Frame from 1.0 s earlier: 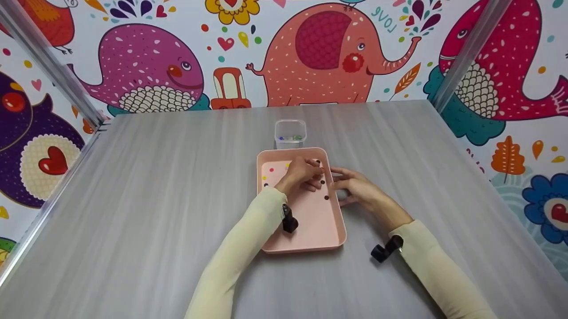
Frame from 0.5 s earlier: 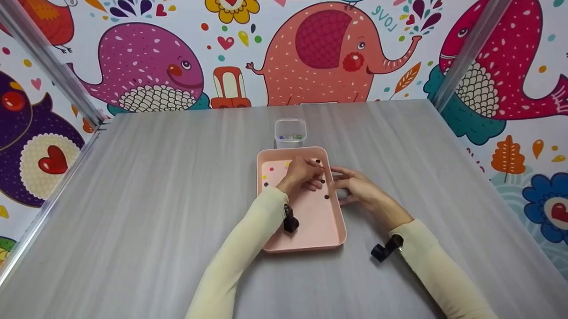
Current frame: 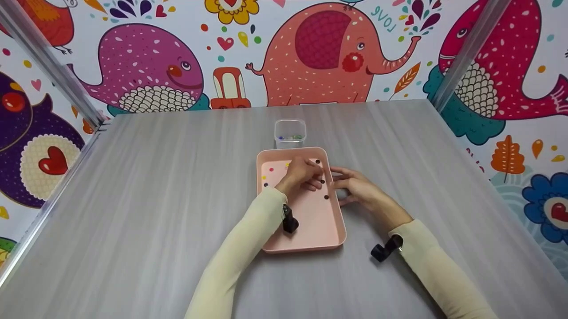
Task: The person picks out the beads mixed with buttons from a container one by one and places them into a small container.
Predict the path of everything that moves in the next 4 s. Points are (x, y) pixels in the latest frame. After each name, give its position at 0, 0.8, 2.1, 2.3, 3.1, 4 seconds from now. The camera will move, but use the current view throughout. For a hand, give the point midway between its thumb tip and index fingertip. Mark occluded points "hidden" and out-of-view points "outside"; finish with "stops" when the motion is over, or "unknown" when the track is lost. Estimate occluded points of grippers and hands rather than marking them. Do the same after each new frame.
small bead: (322, 171) (316, 161) (294, 140) (290, 138) hidden hidden
left hand: (321, 176) (314, 167) (294, 147) (290, 143) (281, 141) (278, 140)

